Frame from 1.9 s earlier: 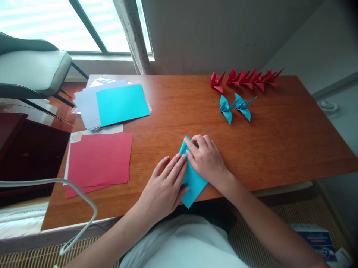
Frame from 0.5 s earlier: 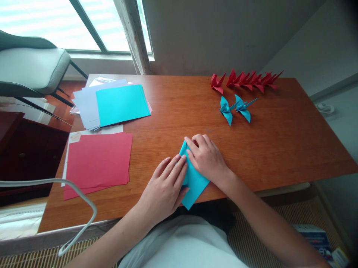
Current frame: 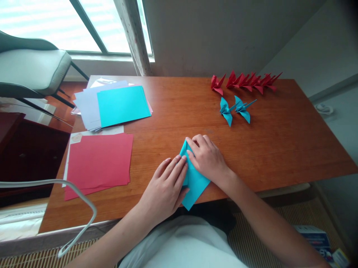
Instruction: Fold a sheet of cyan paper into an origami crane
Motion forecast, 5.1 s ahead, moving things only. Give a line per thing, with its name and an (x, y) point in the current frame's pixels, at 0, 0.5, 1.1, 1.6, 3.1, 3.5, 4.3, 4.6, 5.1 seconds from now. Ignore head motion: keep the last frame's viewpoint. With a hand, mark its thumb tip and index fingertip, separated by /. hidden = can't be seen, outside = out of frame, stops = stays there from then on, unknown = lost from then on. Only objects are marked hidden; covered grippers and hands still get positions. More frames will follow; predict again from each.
left hand: (188, 188)/(190, 166) (188, 188)/(191, 165) (189, 187)/(190, 166) (190, 189)/(189, 166) (187, 182)/(188, 164) (181, 176)/(187, 164) stops
right hand: (189, 150)/(186, 138) (187, 138)/(185, 136) (181, 150)/(183, 136) (181, 153)/(178, 135) (189, 138)/(184, 132) (191, 147)/(187, 141) stops

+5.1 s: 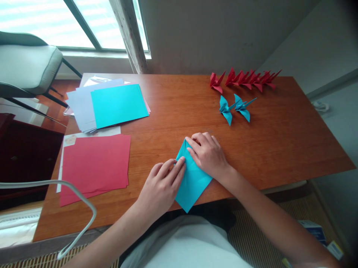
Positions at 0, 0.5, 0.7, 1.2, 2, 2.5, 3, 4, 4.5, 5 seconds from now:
right hand: (189, 148)/(186, 138) (189, 148)/(184, 138) (190, 148)/(183, 140) (187, 148)/(183, 137) (179, 149)/(182, 132) (183, 143)/(183, 132) (188, 134)/(186, 128) (181, 148)/(183, 128) (178, 156)/(178, 126) (182, 145)/(176, 126)

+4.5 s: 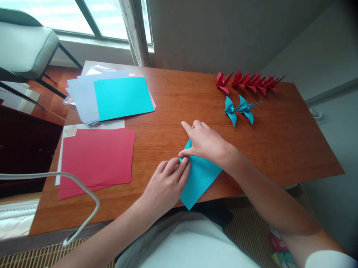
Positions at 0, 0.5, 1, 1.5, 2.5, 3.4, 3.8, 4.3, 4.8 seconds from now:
partly folded cyan paper: (194, 173) (194, 172) (194, 172) (193, 172) (196, 172) (190, 172) (188, 176) stops
left hand: (183, 175)/(190, 163) (182, 175)/(189, 163) (183, 175)/(189, 163) (183, 175)/(189, 163) (180, 174)/(189, 158) (178, 163)/(181, 154) (177, 166)/(181, 152) (179, 166)/(178, 149) (179, 166)/(178, 149)
right hand: (181, 153)/(182, 124) (186, 143)/(181, 123) (190, 134)/(187, 120) (182, 152)/(177, 130) (195, 137)/(185, 133) (201, 153)/(201, 152) (204, 165)/(199, 164) (204, 172)/(191, 163) (198, 177)/(187, 173)

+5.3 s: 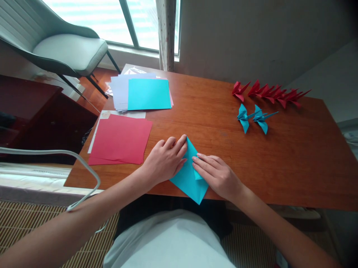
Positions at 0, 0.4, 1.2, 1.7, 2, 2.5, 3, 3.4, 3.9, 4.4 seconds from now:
left hand: (185, 158)/(186, 144) (185, 158)/(186, 144) (192, 172)/(193, 151) (191, 177)/(193, 156) stops
right hand: (201, 172)/(193, 167) (201, 171)/(193, 166) (200, 172)/(192, 166) (201, 172)/(192, 166) (200, 178)/(192, 167) (187, 138)/(188, 138) (186, 133)/(189, 135) (191, 134)/(191, 137) (196, 151)/(198, 147) (196, 150)/(199, 146)

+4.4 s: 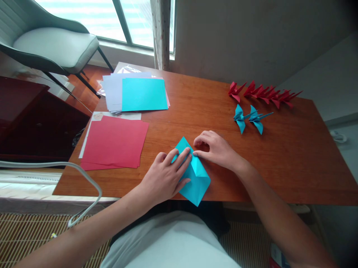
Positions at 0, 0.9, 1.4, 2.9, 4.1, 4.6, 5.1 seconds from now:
right hand: (194, 152)/(196, 148) (185, 136)/(189, 138) (185, 136)/(190, 136) (183, 133)/(189, 134) (206, 154)/(202, 153) (200, 154)/(198, 153) (200, 154)/(197, 154)

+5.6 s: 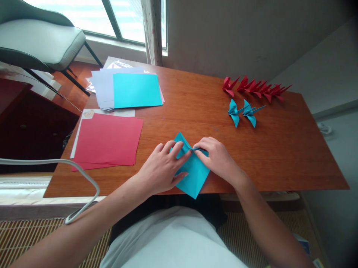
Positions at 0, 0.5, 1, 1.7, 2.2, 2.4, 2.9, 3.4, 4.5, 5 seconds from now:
left hand: (187, 171)/(191, 152) (183, 167)/(190, 148) (184, 166)/(188, 150) (184, 166)/(189, 151) (184, 166)/(189, 151) (184, 166)/(189, 151) (183, 167)/(189, 152) (183, 167)/(189, 152) (175, 165)/(178, 151) (165, 150)/(163, 136)
right hand: (195, 150)/(192, 151) (196, 150)/(192, 152) (196, 147)/(194, 156) (190, 145)/(195, 144) (191, 147)/(198, 144) (192, 147)/(198, 144) (191, 147)/(197, 145) (179, 129)/(186, 129) (198, 146)/(190, 141) (187, 156)/(185, 143)

